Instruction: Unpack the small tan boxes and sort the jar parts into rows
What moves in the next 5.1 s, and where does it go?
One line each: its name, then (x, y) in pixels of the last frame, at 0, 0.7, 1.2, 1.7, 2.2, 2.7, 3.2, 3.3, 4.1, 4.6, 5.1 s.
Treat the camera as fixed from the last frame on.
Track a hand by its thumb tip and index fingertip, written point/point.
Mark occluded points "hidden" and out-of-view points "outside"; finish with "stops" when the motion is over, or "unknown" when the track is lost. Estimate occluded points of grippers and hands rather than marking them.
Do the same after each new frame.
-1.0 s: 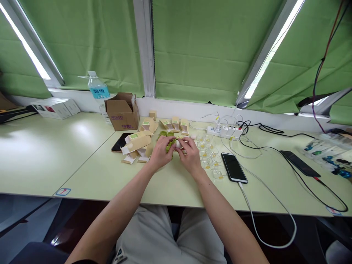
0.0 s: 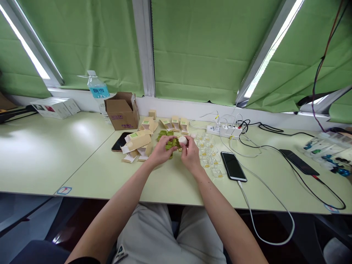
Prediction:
green square lid: (173, 143) (170, 139) (174, 139) (176, 144) (182, 144) (183, 143) (181, 144) (182, 144) (181, 146) (178, 146) (166, 136)
pale pink rounded jar insert: (183, 141) (195, 162) stops
left hand: (175, 146)/(176, 138) (173, 142)/(171, 134) (174, 143)/(173, 135) (179, 148)/(179, 139) (177, 140)/(177, 149) (179, 141)/(175, 151) (179, 141)/(173, 150) (180, 140)/(174, 150) (177, 141)/(181, 139) (178, 141)/(182, 141) (162, 131)/(163, 134)
right hand: (180, 143)/(181, 138) (197, 165)/(194, 160) (198, 152)/(196, 148) (182, 143)/(177, 144) (183, 145)/(181, 142) (177, 150)/(184, 136) (176, 150)/(181, 139) (176, 150)/(181, 139) (176, 149)/(180, 139) (182, 146)/(177, 145) (190, 140)/(188, 142)

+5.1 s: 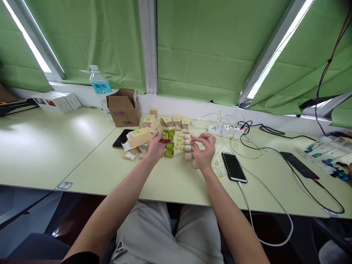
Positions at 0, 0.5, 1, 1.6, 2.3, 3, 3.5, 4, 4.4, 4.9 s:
green square lid: (167, 135) (165, 133) (160, 154) (159, 164) stops
small yellow clip: (191, 139) (177, 152) stops
small tan box: (154, 112) (154, 112) (154, 112) (154, 112) (154, 112) (154, 112) (155, 110) (159, 104) (176, 119) (186, 174)
left hand: (164, 129)/(165, 133) (161, 130)/(163, 128) (163, 155)/(156, 154) (163, 167)/(154, 166) (147, 112)/(146, 111) unknown
right hand: (192, 140)/(190, 141) (179, 151)/(176, 153) (195, 174)/(191, 175) (185, 182)/(183, 184) (186, 183)/(184, 185) (185, 183)/(184, 186) (185, 183)/(184, 184) (185, 184)/(183, 184) (194, 176)/(188, 172) (196, 175)/(192, 163)

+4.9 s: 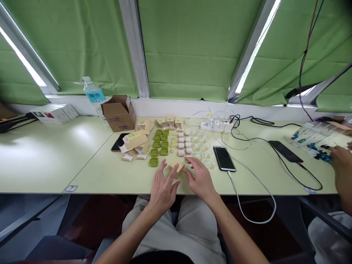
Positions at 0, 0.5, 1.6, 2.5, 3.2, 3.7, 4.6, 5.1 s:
small tan box: (177, 168) (167, 170) (169, 171) (170, 169) (172, 166) (171, 166) (166, 164) (165, 164)
green square lid: hidden hidden hidden hidden (174, 169) (174, 170) (191, 154) (192, 163)
pale pink rounded jar insert: hidden hidden hidden hidden hidden hidden (187, 158) (188, 167)
left hand: (176, 180)/(176, 163) (171, 176)/(168, 166) (172, 178)/(171, 170) (176, 176)/(171, 170) (177, 175)/(168, 161) (177, 176)/(169, 161) (168, 172)/(160, 160) (169, 176)/(164, 168)
right hand: (187, 168)/(183, 158) (174, 174)/(169, 160) (175, 171)/(166, 158) (175, 166)/(165, 152) (184, 165)/(177, 164) (177, 166)/(179, 166) (193, 148)/(196, 153) (194, 157)/(196, 160)

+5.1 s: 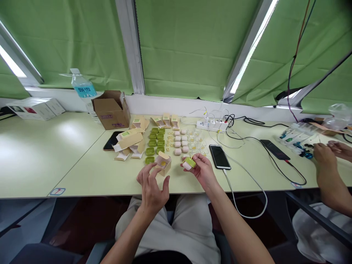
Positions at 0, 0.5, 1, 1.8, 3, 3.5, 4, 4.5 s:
green square lid: (190, 162) (185, 153) (171, 139) (168, 134) (162, 135) (165, 137) (162, 138) (161, 138)
pale pink rounded jar insert: (186, 166) (181, 155) (176, 142) (176, 135) (178, 158) stops
left hand: (167, 175)/(162, 167) (179, 159)/(181, 148) (171, 144)/(172, 135) (172, 134)/(173, 132) (164, 141)/(162, 130) (165, 143)/(165, 133) stops
right hand: (192, 155)/(194, 159) (182, 150)/(179, 148) (171, 142)/(173, 136) (176, 136)/(171, 131) (177, 162)/(178, 154) (179, 144)/(175, 143) (168, 137)/(164, 141) (168, 137)/(164, 140)

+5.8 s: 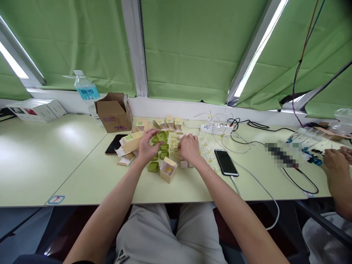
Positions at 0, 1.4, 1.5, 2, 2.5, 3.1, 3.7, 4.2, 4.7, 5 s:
small tan box: (168, 170) (168, 169) (164, 173) (158, 180) (164, 180) (165, 178) (167, 180) (153, 160) (144, 159) (153, 138)
green square lid: (162, 136) (182, 159) (176, 158) (166, 164) stops
clear square jar: hidden hidden hidden hidden hidden hidden hidden (196, 157) (203, 173) (202, 170)
left hand: (163, 141)/(160, 131) (171, 175)/(163, 162) (167, 179)/(159, 166) (160, 188)/(152, 177) (165, 185)/(161, 174) (166, 185)/(168, 175) (167, 187)/(171, 180) (152, 167)/(147, 154) (148, 165)/(140, 154) (157, 144)/(147, 135)
right hand: (181, 148)/(179, 150) (187, 161)/(186, 165) (181, 160)/(180, 164) (172, 164)/(171, 166) (170, 178)/(168, 176) (170, 179)/(170, 180) (172, 180)/(169, 180) (202, 159)/(198, 162) (211, 173)/(208, 178) (205, 188)/(198, 185)

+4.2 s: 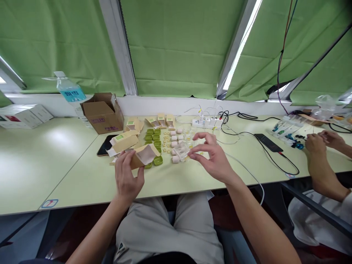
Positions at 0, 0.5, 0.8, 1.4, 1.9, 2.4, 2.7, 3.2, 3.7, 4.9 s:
small tan box: (143, 157) (135, 157) (143, 137) (158, 120) (167, 110) (168, 123) (165, 124) (168, 126) (169, 125) (162, 128)
clear square jar: (183, 151) (194, 165) (192, 163) (192, 163) (192, 163) hidden hidden hidden hidden hidden
left hand: (143, 163)/(135, 152) (140, 162)/(130, 153) (147, 142)/(137, 134) unknown
right hand: (189, 152)/(185, 155) (201, 165)/(198, 170) (195, 179)/(188, 177) (187, 188)/(181, 183) (187, 147)/(188, 136) (177, 119)/(168, 120) (173, 125)/(166, 126) (171, 127)/(166, 125) (168, 131)/(169, 123) (161, 136)/(167, 128)

